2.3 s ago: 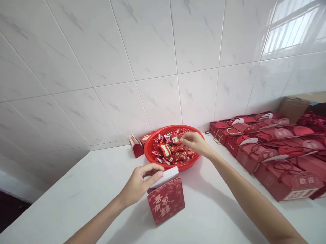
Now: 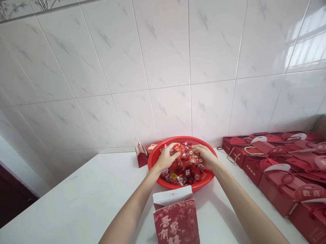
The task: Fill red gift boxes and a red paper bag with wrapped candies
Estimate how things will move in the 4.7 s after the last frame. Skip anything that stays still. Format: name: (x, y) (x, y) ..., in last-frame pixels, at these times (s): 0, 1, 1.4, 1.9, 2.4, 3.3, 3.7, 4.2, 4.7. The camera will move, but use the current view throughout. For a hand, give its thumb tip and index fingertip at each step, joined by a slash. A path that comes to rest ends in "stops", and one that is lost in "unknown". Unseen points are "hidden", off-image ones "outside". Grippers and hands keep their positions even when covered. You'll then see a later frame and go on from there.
left hand: (180, 153)/(180, 146) (189, 166)/(188, 156) (177, 180)/(180, 177) (177, 155)/(184, 147) (182, 153)/(182, 147) (176, 174)/(185, 171) (173, 165)/(181, 166) (182, 183)/(191, 167) (183, 164)/(187, 151)
right hand: (192, 151)/(192, 148) (186, 155)/(188, 153) (190, 152)/(191, 149) (191, 153)/(191, 150) (187, 157)/(188, 153) (191, 151)/(193, 148) stops

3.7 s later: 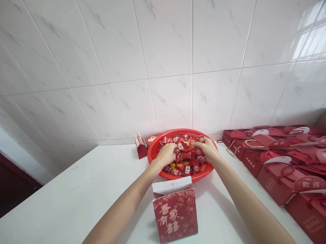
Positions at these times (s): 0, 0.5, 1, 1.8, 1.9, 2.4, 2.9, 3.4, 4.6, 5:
red paper gift bag with gold characters: (175, 212) (175, 212) (175, 212) (175, 212) (176, 213) (177, 198) (177, 202) (178, 200) stops
handful of red wrapped candies: (197, 147) (197, 146) (197, 145) (197, 150) (202, 149) (192, 156) (186, 159) (185, 164) (181, 168) hidden
left hand: (173, 156)/(180, 157) (181, 174)/(190, 159) (182, 155)/(187, 143) (170, 182)/(168, 181) (169, 191)/(170, 193) (170, 178)/(174, 180) (171, 191)/(175, 180) (171, 202)/(177, 174) (171, 201)/(178, 176) (170, 199)/(178, 175)
right hand: (192, 143)/(193, 140) (191, 143)/(193, 141) (193, 141)/(194, 139) (186, 154)/(188, 145) (189, 154)/(192, 145) (181, 160)/(181, 152) (179, 161)/(179, 156) (179, 168)/(176, 163) (170, 166)/(172, 168) (178, 157)/(179, 156)

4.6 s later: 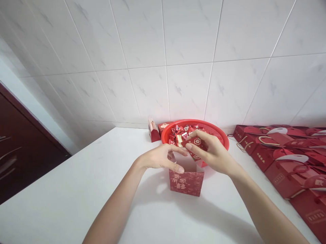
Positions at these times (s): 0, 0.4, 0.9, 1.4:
red paper gift bag with gold characters: (186, 177) (187, 176) (193, 164) (194, 163)
left hand: (184, 173)/(190, 156) (184, 171)/(190, 156) (179, 149)/(187, 132) (180, 146)/(186, 141)
right hand: (187, 144)/(188, 147) (196, 137)/(195, 138) (198, 141)/(194, 133) (200, 135)/(199, 142)

